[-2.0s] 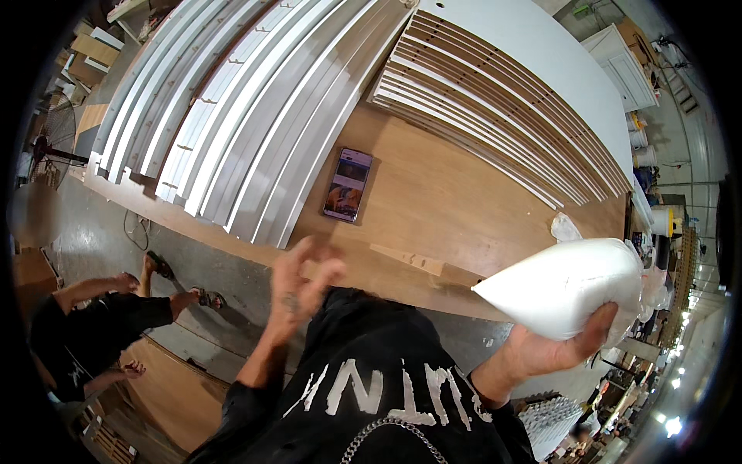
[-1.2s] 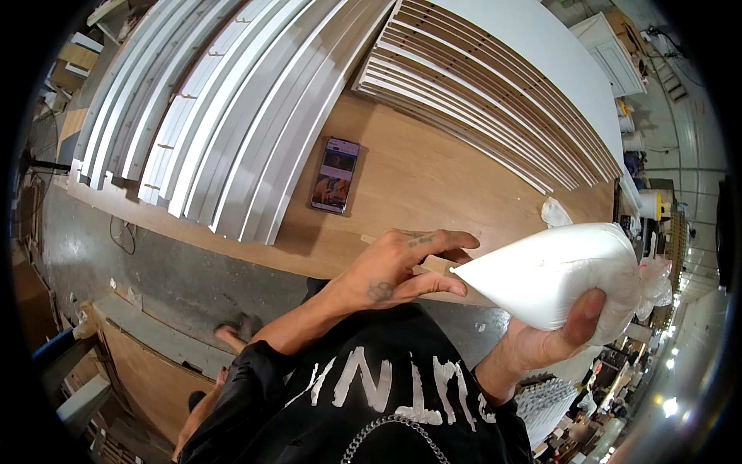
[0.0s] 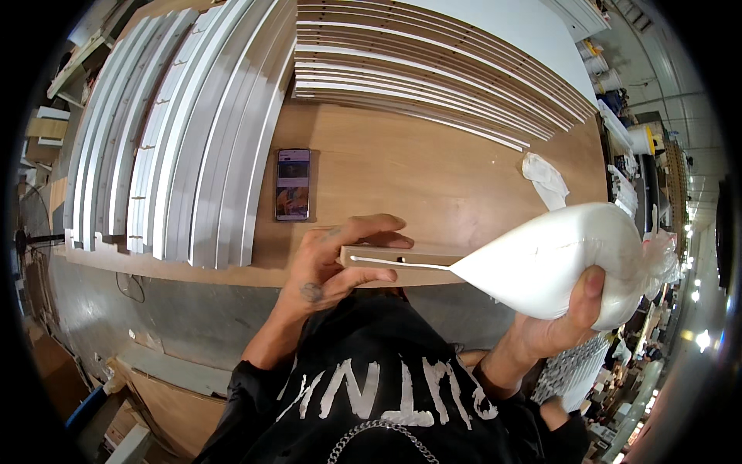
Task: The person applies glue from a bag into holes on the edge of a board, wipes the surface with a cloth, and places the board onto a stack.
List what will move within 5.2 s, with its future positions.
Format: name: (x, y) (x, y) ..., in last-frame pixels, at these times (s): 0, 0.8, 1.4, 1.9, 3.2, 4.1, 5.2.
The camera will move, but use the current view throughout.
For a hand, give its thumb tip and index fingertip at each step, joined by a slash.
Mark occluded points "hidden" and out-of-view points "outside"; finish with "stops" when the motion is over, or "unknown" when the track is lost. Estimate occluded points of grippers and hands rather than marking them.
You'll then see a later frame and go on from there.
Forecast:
plastic bag of white glue: (562, 262) (614, 262) (630, 264) (643, 272) (655, 277) (658, 282) (658, 283)
white panel with drilled edge: (441, 264) (470, 263) (485, 264) (487, 262) (489, 260) (474, 258) (468, 257)
left hand: (400, 281)/(396, 223) (375, 278)/(365, 214) (358, 276)/(332, 209) (318, 273)/(298, 205) (262, 264)/(252, 195) (249, 246)/(232, 192) (246, 247)/(229, 193)
right hand: (595, 274)/(643, 233) (618, 274)/(651, 251) (631, 279)/(656, 264) (645, 280)/(663, 278) (653, 282)/(658, 285) (655, 285)/(658, 291) (658, 287)/(658, 293)

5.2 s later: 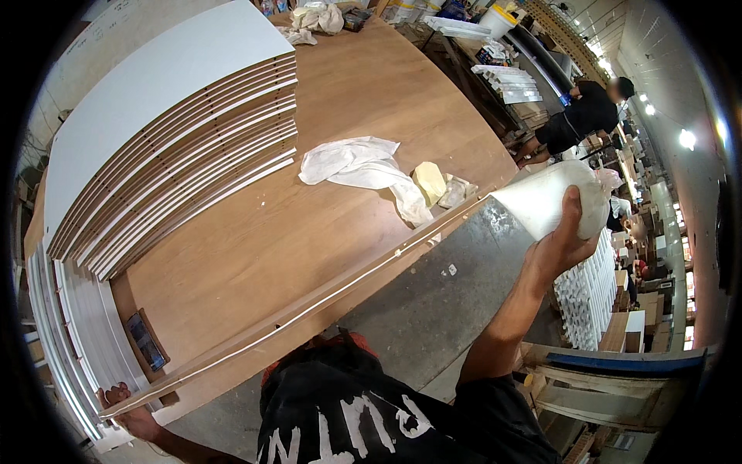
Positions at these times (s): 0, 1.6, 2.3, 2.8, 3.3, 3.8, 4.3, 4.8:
plastic bag of white glue: (551, 202) (488, 200) (461, 178) (460, 195) stops
white panel with drilled edge: (307, 307) (274, 284) (290, 305) (273, 344) (257, 342) (159, 391) (188, 407) (188, 392)
left hand: (113, 412)/(100, 384) (101, 377)/(93, 367) (108, 393)/(99, 379) (102, 401)/(106, 379) (147, 402)/(144, 374) (163, 396)/(165, 383) (167, 394)/(162, 376) (172, 385)/(164, 361)
right hand: (573, 188)/(587, 186) (495, 203)/(478, 181) (449, 190)/(465, 179) (466, 217)/(467, 209) (294, 353)/(307, 352) (101, 425)/(98, 415) (107, 364)/(101, 366) (112, 370)/(106, 372)

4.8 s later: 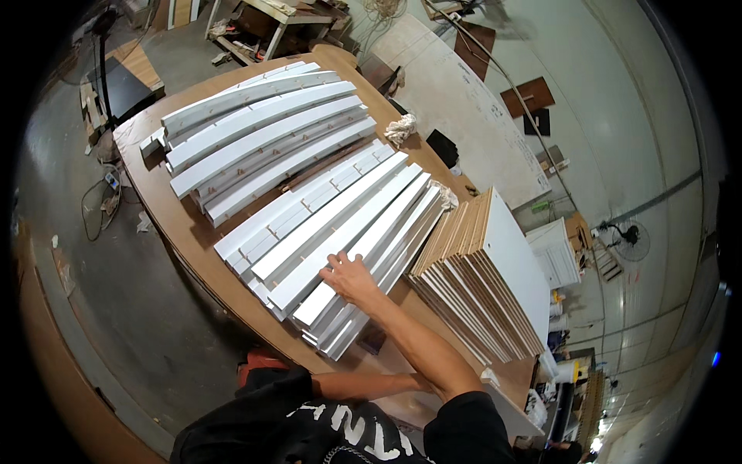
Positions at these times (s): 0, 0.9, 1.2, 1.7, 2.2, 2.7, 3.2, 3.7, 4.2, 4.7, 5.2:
white panel with drilled edge: (423, 400) (489, 412) (491, 424) (474, 421) (499, 419) (500, 423) (494, 424) (496, 415) stops
long white post with dowels: (348, 235) (564, 328) (589, 364) (570, 372) (571, 302) (518, 367) (513, 382) (508, 383) (510, 385) (511, 386) (501, 393)
left hand: (449, 396)/(461, 385) (452, 397)/(464, 389) (451, 407)/(457, 394) (444, 397)/(442, 367) (480, 374)/(493, 341) (491, 381)/(495, 358) (486, 381)/(484, 359) (483, 372)/(486, 352) (477, 372)/(479, 353) (477, 373)/(477, 354) (473, 381)/(473, 361)
right hand: (337, 284)/(331, 273) (687, 339)/(690, 321) (688, 379)/(692, 361) (578, 375)/(578, 362) (564, 389)/(581, 363) (545, 420)/(550, 394) (539, 425)/(544, 401) (530, 423)/(536, 403) (536, 419)/(540, 399) (538, 419)/(543, 400) (528, 427)/(532, 409)

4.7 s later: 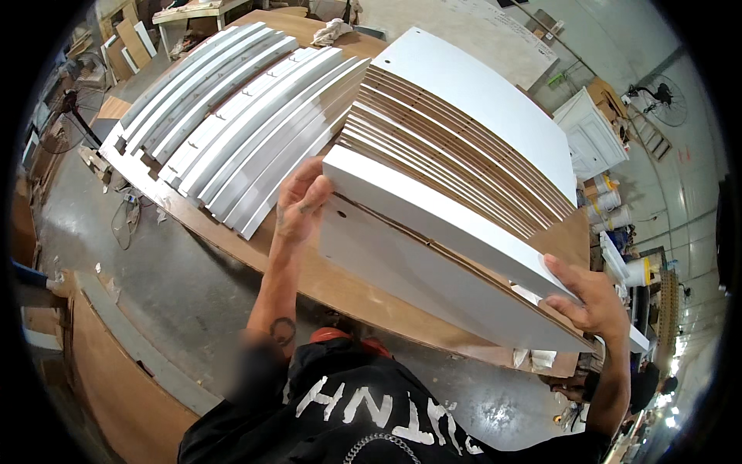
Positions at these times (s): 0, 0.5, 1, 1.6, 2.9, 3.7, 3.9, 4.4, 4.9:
white panel with drilled edge: (431, 288) (418, 280) (430, 291) (446, 291) (487, 315) (492, 311) (495, 321) stops
long white post with dowels: (466, 230) (452, 246) (473, 268) (487, 271) (523, 265) (534, 273) (538, 283) (528, 275) (532, 281)
left hand: (320, 181)/(334, 159) (308, 193)/(325, 170) (293, 182)/(301, 161) (261, 160)/(278, 140) (553, 255)/(495, 230) (535, 233)/(486, 205) (539, 239)/(489, 214) (548, 261)/(491, 234) (581, 235)/(551, 193)
right hand: (551, 304)/(547, 257) (535, 324)/(535, 282) (523, 317)/(532, 269) (628, 273)/(642, 248) (570, 255)/(561, 251) (559, 261)/(549, 265) (570, 270)/(559, 271) (594, 279)/(597, 266) (588, 286)/(581, 284)

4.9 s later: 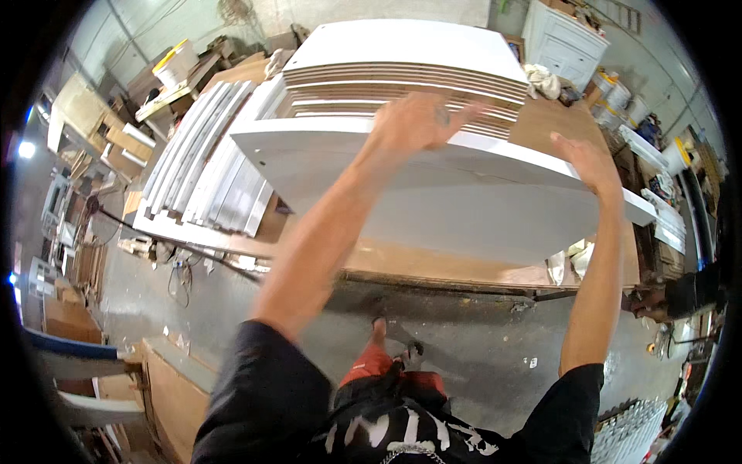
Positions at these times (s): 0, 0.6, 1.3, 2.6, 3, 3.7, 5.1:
white panel with drilled edge: (458, 215) (455, 212) (467, 196) (504, 191) (496, 205) (466, 202) (469, 196)
long white post with dowels: (475, 157) (483, 153) (486, 150) (505, 154) (505, 162) (509, 121) (487, 119)
left hand: (467, 75)/(437, 68) (493, 126)/(439, 136) (509, 126)/(456, 139) (535, 139)/(464, 144) (540, 152)/(471, 150) (484, 99)/(457, 88) (450, 97)/(426, 91)
right hand: (551, 135)/(557, 144) (571, 133)/(570, 139) (440, 202)/(490, 193) (429, 190)/(470, 168) (428, 208)/(463, 181) (469, 295)/(487, 294) (466, 306)/(470, 304)

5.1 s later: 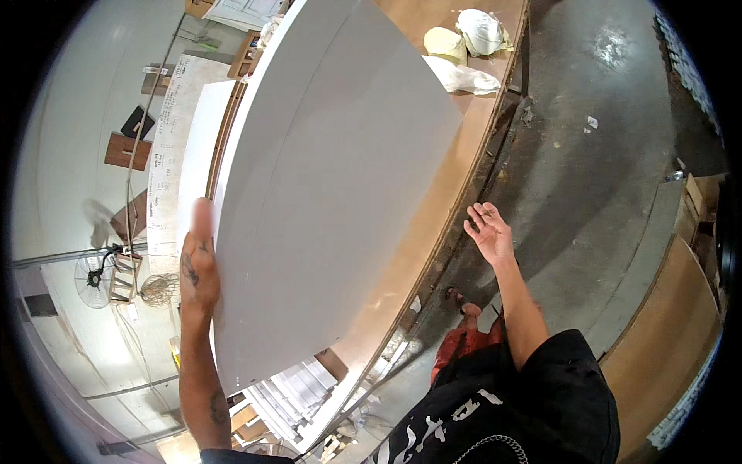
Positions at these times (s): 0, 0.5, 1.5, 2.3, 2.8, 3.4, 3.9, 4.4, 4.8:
white panel with drilled edge: (336, 197) (325, 214) (340, 173) (337, 167) (333, 174) (321, 200) (347, 186) (364, 184) (348, 209)
long white post with dowels: (246, 162) (265, 153) (289, 68) (303, 74) (307, 82) (296, 92) (271, 92) (280, 90) (260, 118)
left hand: (204, 225)/(211, 227) (224, 135)/(254, 131) outside/(296, 24) outside/(290, 51) outside/(296, 49) outside/(290, 43) outside/(280, 5) outside outside/(283, 15)
right hand: (489, 214)/(489, 207) (463, 199)/(463, 204) (343, 50)/(369, 3) (336, 49)/(365, 5) (343, 50)/(362, 8) (352, 61)/(341, 29) (500, 167)/(509, 147) (464, 205)/(468, 172) (464, 243)/(455, 216)

